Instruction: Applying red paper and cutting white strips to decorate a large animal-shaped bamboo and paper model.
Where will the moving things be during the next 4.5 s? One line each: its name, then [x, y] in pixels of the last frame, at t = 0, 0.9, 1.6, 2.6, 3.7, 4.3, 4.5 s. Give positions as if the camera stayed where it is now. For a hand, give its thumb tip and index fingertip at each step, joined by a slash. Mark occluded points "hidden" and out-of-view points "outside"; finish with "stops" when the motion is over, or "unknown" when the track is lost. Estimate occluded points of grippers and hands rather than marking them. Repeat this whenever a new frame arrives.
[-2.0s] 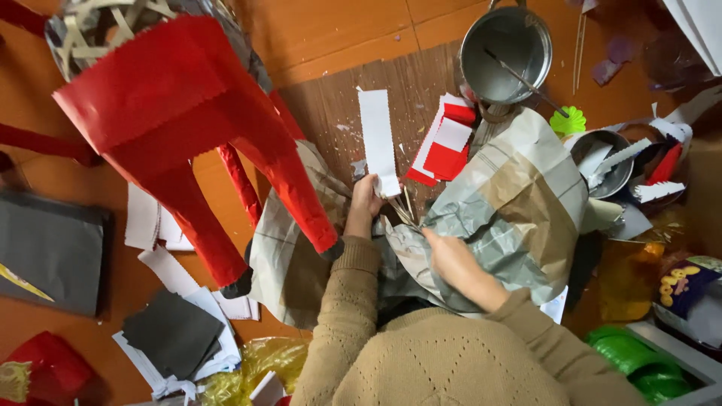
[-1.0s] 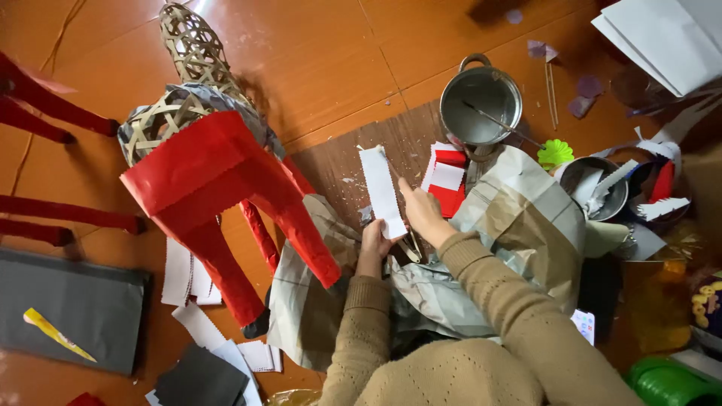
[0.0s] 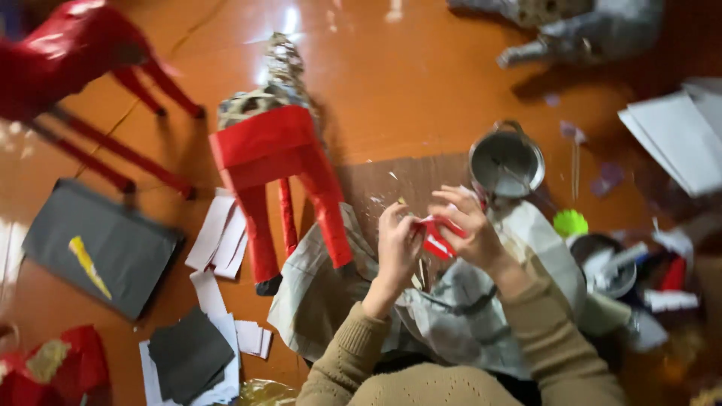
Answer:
bamboo horse model partly covered in red and grey paper: [269, 141] [269, 141] [277, 157] [280, 153] [270, 151] stops
red paper strip with white back: [434, 233] [281, 129] [280, 137] [277, 135] [272, 132] stops
left hand: [414, 229]/[411, 216] [218, 156]/[218, 128] [239, 158]/[246, 145] [234, 167]/[258, 159] [234, 165]/[256, 157] [229, 165]/[251, 156] [226, 163]/[249, 154]
right hand: [439, 227]/[433, 215] [332, 100]/[331, 122] [325, 122]/[322, 113] [332, 135]/[324, 115] [327, 153]/[312, 131] [321, 146]/[311, 120] [340, 148]/[325, 141]

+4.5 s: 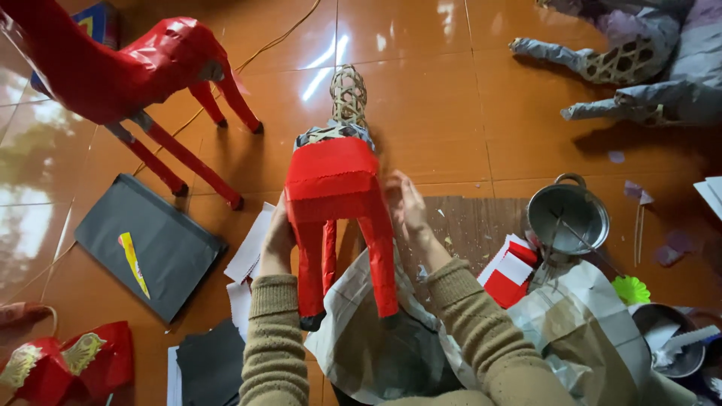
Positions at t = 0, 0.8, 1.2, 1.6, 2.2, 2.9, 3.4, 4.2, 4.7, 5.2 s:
bamboo horse model partly covered in red and grey paper: [333, 175] [335, 171] [336, 171] [333, 172] [332, 173] [330, 177] [328, 169] [344, 178] [416, 166] [395, 188]
left hand: [289, 183]/[309, 176] [285, 183]/[302, 178] [287, 186]/[302, 179] [284, 185]/[303, 181] [285, 184]/[301, 178] [286, 184]/[307, 178] [283, 179]/[306, 180] [324, 278]/[318, 238] [394, 221]/[392, 211] [402, 222]/[400, 206]
right hand: [401, 183]/[386, 173] [396, 164]/[386, 161] [378, 148]/[373, 154] [375, 150]/[375, 153] [382, 161]/[382, 148] [376, 174]/[368, 154] [372, 169]/[366, 152] [383, 293]/[374, 251] [452, 230]/[439, 222] [429, 260]/[423, 244]

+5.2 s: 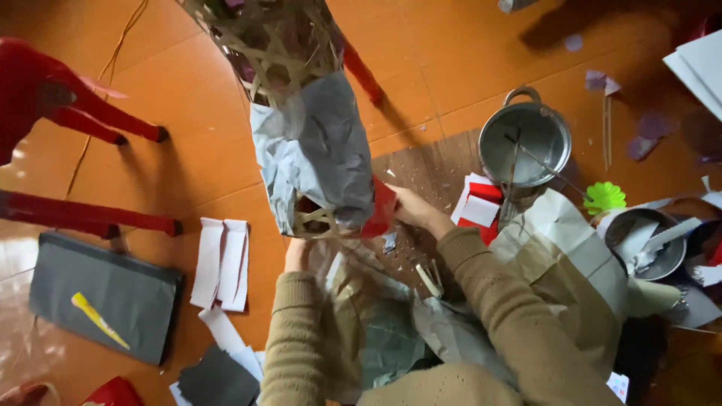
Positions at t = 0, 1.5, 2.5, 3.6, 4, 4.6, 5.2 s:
bamboo horse model partly covered in red and grey paper: [310, 141] [285, 126] stops
stack of white-backed paper strips: [235, 265] [235, 265] [235, 265] [235, 265] [235, 265] [199, 259] [298, 270]
large crumpled grey and brown paper sheet: [440, 316] [415, 281] [433, 277] [365, 293] [359, 296] [331, 305] [412, 289]
left hand: [338, 173]/[332, 157] [398, 275]/[398, 271] [433, 339]/[433, 336] [254, 253]/[257, 251] [224, 250]/[210, 262] [209, 262]/[202, 259] [283, 282]/[292, 271]
right hand: [379, 203]/[369, 189] [382, 345]/[381, 339] [462, 212]/[481, 205] [329, 310]/[332, 298] [335, 326]/[337, 313] [288, 301]/[282, 294] [313, 254]/[309, 249]

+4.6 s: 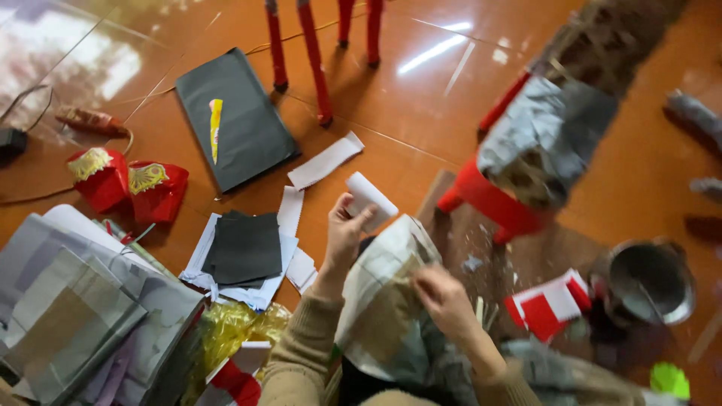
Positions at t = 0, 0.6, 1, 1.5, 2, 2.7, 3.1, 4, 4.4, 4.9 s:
stack of white-backed paper strips: [370, 201] [468, 270] [452, 290] [436, 292] [438, 325] [437, 326] [443, 305] [451, 303] [434, 263] [454, 291]
large crumpled grey and brown paper sheet: [417, 316] [512, 361] stops
left hand: [371, 208]/[365, 201] [449, 274]/[456, 269] [416, 281]/[433, 281] [419, 300]/[413, 284] [424, 275]/[434, 268] [430, 270]/[434, 257] [430, 251]/[444, 251] [454, 253]/[461, 241] [442, 226]/[443, 219] [457, 257]/[467, 264]
right hand: [418, 289]/[417, 280] [500, 271]/[494, 264] [453, 325]/[450, 309] [453, 309]/[429, 308] [450, 362]/[452, 336] [448, 378]/[453, 340] [459, 346]/[456, 304] [462, 347]/[480, 309] [496, 353]/[489, 321] [591, 297]/[584, 296]

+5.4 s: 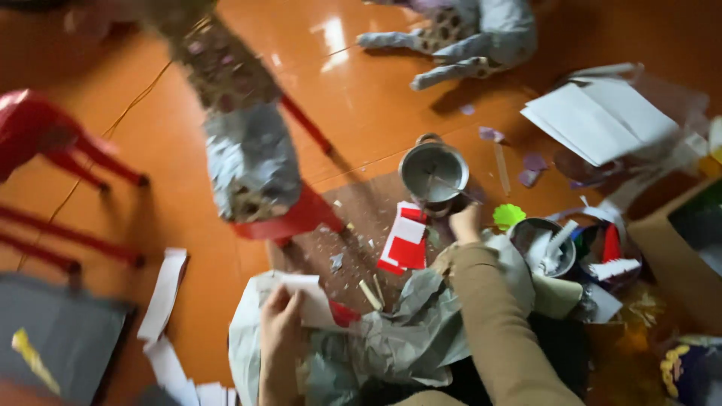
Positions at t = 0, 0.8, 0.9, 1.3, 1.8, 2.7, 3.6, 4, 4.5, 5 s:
stack of white-backed paper strips: [310, 302] [314, 346] [312, 347] [322, 356] [322, 363] [316, 365] [318, 348] [338, 342] [328, 332] [358, 278]
black-handled pinking shears: [465, 206] [381, 391] [377, 391] outside [369, 386] outside [386, 381] [381, 370] [387, 229] [414, 218]
left hand: [299, 294]/[303, 284] [296, 333]/[300, 300] [294, 338]/[296, 305] [308, 353]/[310, 326] [322, 354]/[325, 340] [300, 332]/[330, 317] [314, 350]/[326, 337] [338, 343]/[346, 348] [324, 295]/[338, 301] [357, 276]/[361, 255]
right hand: [448, 204]/[452, 207] outside/[368, 376] outside/[366, 379] outside/[353, 402] outside/[359, 381] outside outside/[373, 372] [388, 402]/[364, 364] [384, 240]/[388, 228] [372, 245]/[363, 235]

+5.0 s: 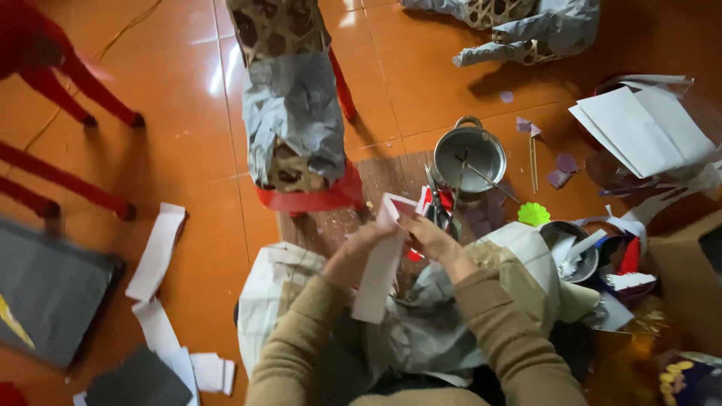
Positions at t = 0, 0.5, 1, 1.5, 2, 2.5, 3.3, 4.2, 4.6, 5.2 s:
thin wooden glue stick: [460, 177] [460, 177] [505, 175] [455, 181] [404, 203] [399, 200] [392, 195] [450, 182] [485, 203] [485, 203]
stack of white-backed paper strips: [381, 257] [408, 218] [399, 217] stops
red paper strip with white back: hidden hidden [393, 215] [392, 221] [390, 216] [385, 208] [386, 227] [398, 211] [383, 239] [321, 207]
left hand: [394, 255]/[398, 234] [401, 236]/[396, 227] [387, 229]/[381, 228] [382, 229]/[389, 234] [386, 237]/[389, 231] [377, 234]/[391, 232] [384, 250]/[388, 252] [390, 240]/[394, 236] [377, 241]/[370, 226] [247, 209]/[255, 201]
right hand: [399, 226]/[388, 214] [419, 181]/[417, 173] [493, 192]/[493, 184] [458, 215]/[452, 210] [428, 228]/[417, 214] [440, 280]/[427, 261] [408, 227]/[405, 216] [453, 209]/[455, 198] [393, 243]/[391, 231] [386, 185]/[379, 185]

